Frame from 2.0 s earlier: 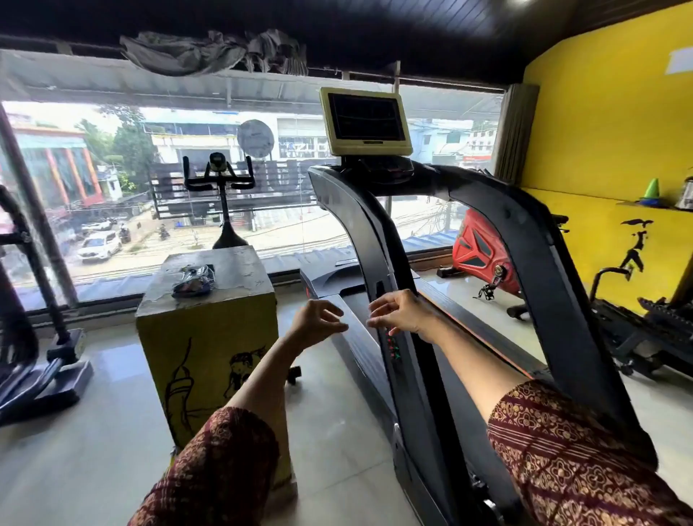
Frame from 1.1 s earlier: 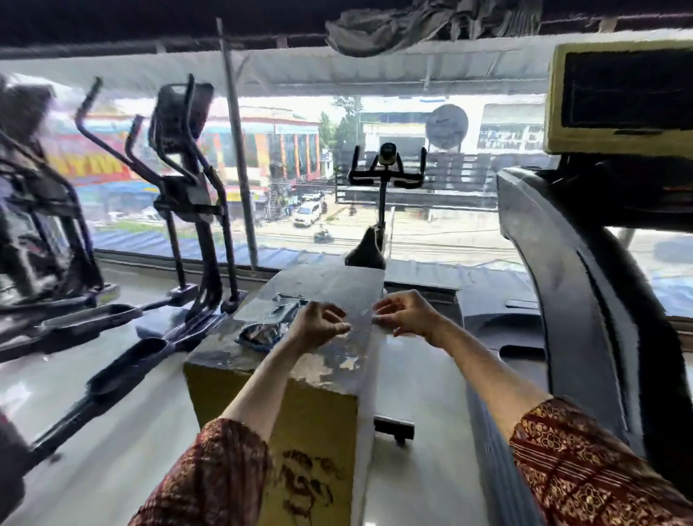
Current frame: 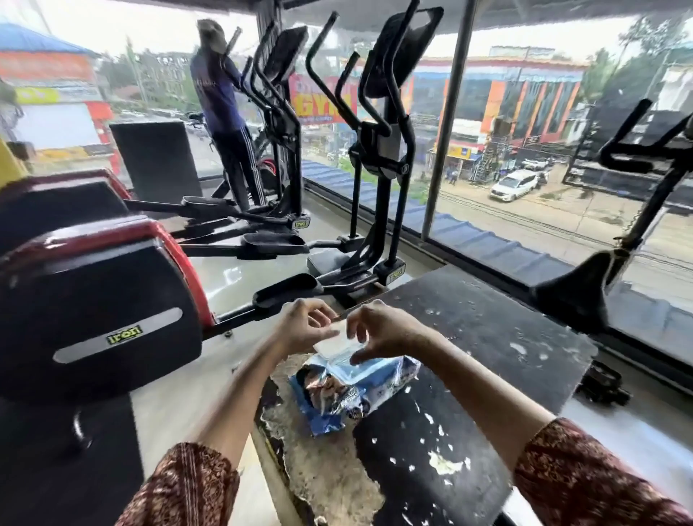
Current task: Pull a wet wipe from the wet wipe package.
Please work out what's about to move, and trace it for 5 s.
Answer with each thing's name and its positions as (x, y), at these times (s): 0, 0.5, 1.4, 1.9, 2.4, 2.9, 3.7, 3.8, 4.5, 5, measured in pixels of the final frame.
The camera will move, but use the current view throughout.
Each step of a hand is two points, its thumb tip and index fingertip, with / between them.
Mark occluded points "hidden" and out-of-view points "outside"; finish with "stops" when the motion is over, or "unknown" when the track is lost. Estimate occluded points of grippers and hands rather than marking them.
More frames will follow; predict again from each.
white wet wipe: hidden hidden hidden hidden (365, 350) (365, 345) (365, 342) (364, 339) (366, 316) (374, 301)
left hand: (335, 332)/(331, 321) (338, 331)/(333, 320) (339, 330)/(334, 319) (338, 330)/(335, 318) (342, 328)/(339, 318) (344, 325)/(341, 315) (345, 323)/(341, 314) (344, 324)/(341, 314) (342, 319)/(338, 309) (342, 313)/(340, 303)
right hand: (350, 360)/(348, 339) (381, 334)/(363, 346) (355, 355)/(358, 358) (363, 345)/(362, 357) (374, 329)/(367, 333) (360, 326)/(348, 326) (354, 315)/(354, 317) (354, 310)/(352, 311) (360, 275)/(354, 275) (373, 231)/(368, 231)

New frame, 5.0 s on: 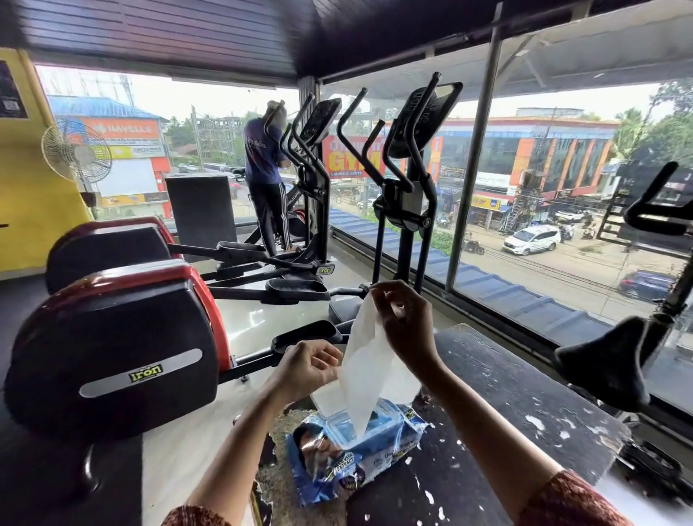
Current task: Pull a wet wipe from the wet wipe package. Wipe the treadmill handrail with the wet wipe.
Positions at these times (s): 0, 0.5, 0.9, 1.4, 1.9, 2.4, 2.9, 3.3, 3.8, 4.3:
white wet wipe: (371, 363) (411, 377) (502, 384) outside outside outside outside outside outside outside
left hand: (343, 371)/(341, 361) (361, 368)/(359, 357) (458, 385)/(453, 368) outside outside outside outside outside outside outside
right hand: (374, 293)/(369, 293) (405, 295)/(401, 298) (518, 317)/(512, 320) outside outside outside outside outside outside outside

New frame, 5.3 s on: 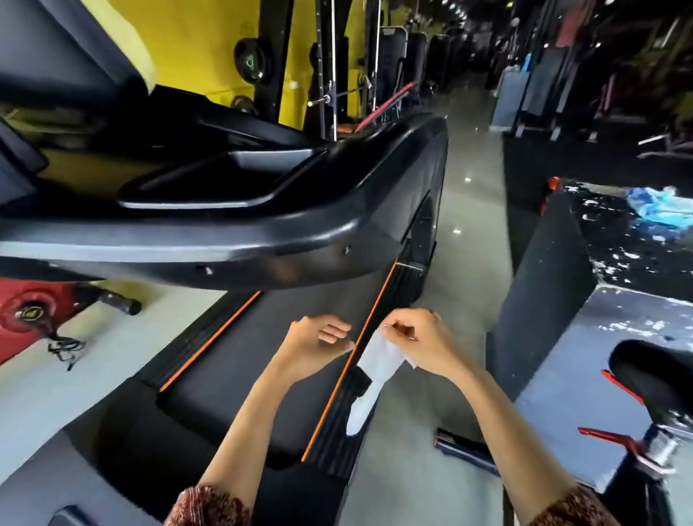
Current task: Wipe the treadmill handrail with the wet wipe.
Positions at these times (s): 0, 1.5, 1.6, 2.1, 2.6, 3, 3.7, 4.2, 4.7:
white wet wipe: (377, 367) (517, 337) (516, 331) (511, 331) (522, 338) (520, 333) (518, 323) (538, 316) (538, 319)
left hand: (355, 342)/(355, 330) (518, 282)/(501, 299) (521, 275)/(506, 294) (505, 272)/(502, 290) (500, 312)/(493, 280) (492, 314)/(493, 286) (490, 298)/(496, 279) (495, 283)/(498, 285) (517, 314)/(502, 268)
right hand: (390, 326)/(386, 336) (554, 298)/(543, 304) (547, 299)/(540, 312) (541, 332)/(534, 327) (548, 324)/(550, 316) (550, 324)/(555, 312) (550, 325)/(556, 313) (571, 300)/(567, 317) (558, 323)/(569, 304)

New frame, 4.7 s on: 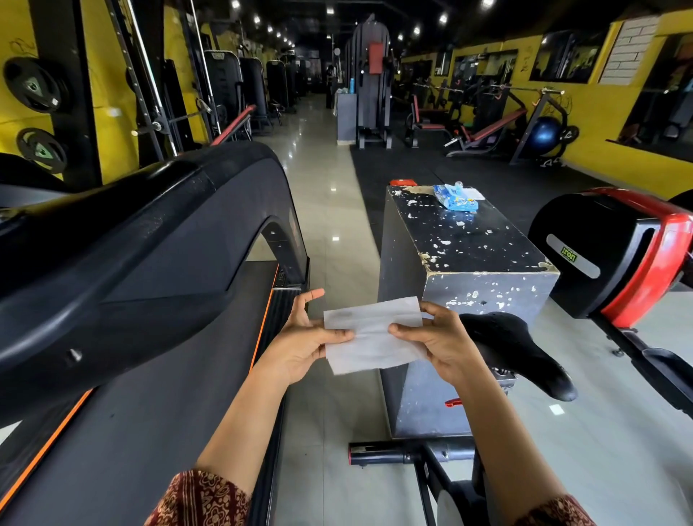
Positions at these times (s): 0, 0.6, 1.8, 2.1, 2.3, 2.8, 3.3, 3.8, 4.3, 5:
white wet wipe: (372, 335) (374, 317) (360, 333) (353, 334) (353, 336) (356, 323) (359, 330) (358, 331) (352, 334) (343, 318)
left hand: (353, 336)/(332, 293) (361, 334)/(363, 292) (365, 319)/(365, 293) (345, 303)/(353, 295) (344, 310)/(341, 290) (349, 320)/(331, 280) (355, 334)/(356, 290) (362, 325)/(364, 314) (348, 314)/(352, 311) (336, 302)/(339, 302)
right hand: (388, 334)/(394, 312) (384, 323)/(382, 287) (384, 300)/(377, 297) (361, 311)/(368, 299) (361, 326)/(365, 327) (366, 334)/(380, 289) (365, 348)/(366, 306) (375, 333)/(354, 298) (367, 320)/(359, 310) (366, 313)/(355, 307)

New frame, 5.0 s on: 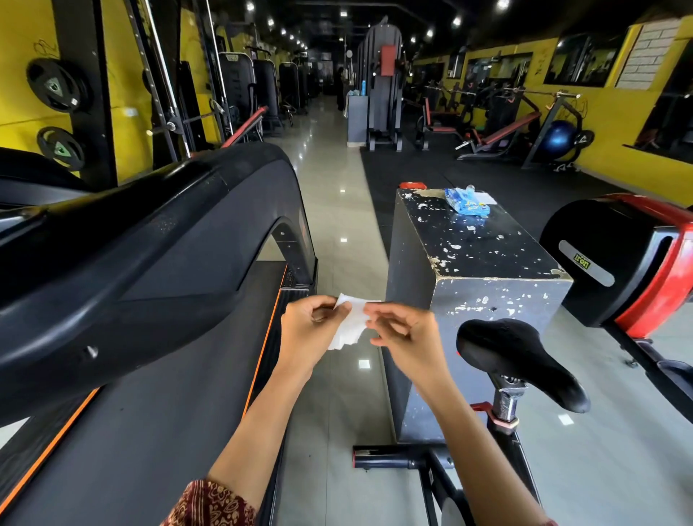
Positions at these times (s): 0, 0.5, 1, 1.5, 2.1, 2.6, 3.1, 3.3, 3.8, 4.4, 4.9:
white wet wipe: (352, 321) (360, 306) (357, 311) (301, 299) (197, 307) (89, 245) (114, 202) (64, 236) (181, 188) (130, 188) (172, 187)
left hand: (346, 305)/(349, 305) (363, 300)/(371, 300) (321, 311)/(315, 297) (272, 322)/(265, 308) (151, 359)/(141, 341) (4, 313)/outside (19, 304)/outside (83, 272)/(49, 251) (130, 231)/(93, 227) (138, 212)/(95, 213) (166, 200)/(137, 196)
right hand: (375, 317)/(365, 310) (350, 311)/(360, 297) (359, 306)/(363, 296) (302, 295)/(299, 291) (200, 283)/(198, 271) (134, 243)/(75, 224) (125, 199)/(80, 194) (113, 221)/(54, 212) (199, 202)/(171, 173) (151, 173)/(110, 194) (198, 195)/(162, 170)

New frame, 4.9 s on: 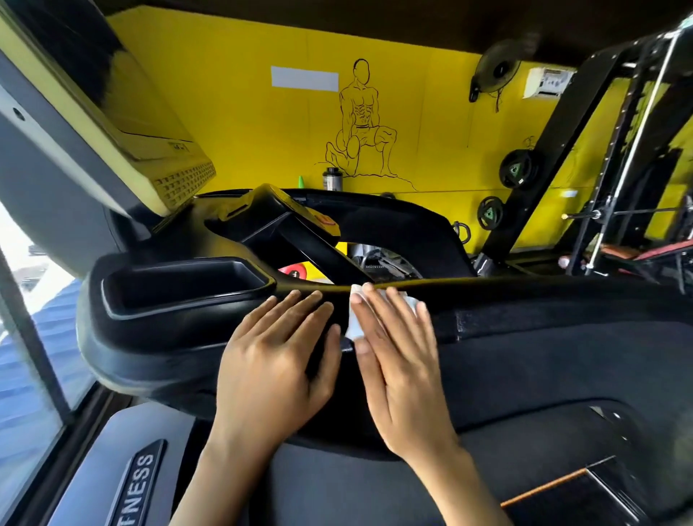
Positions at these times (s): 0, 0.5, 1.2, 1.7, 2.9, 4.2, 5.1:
white wet wipe: (362, 311) (466, 310) (501, 286) (518, 303) (604, 286) outside outside
left hand: (331, 324)/(326, 305) (388, 316)/(380, 300) (478, 300)/(457, 284) (479, 302)/(460, 286) (601, 295)/(568, 280) (690, 312)/(673, 294) outside
right hand: (378, 333)/(369, 290) (478, 330)/(472, 291) (519, 295)/(494, 276) (529, 322)/(517, 289) (627, 292)/(599, 276) outside outside

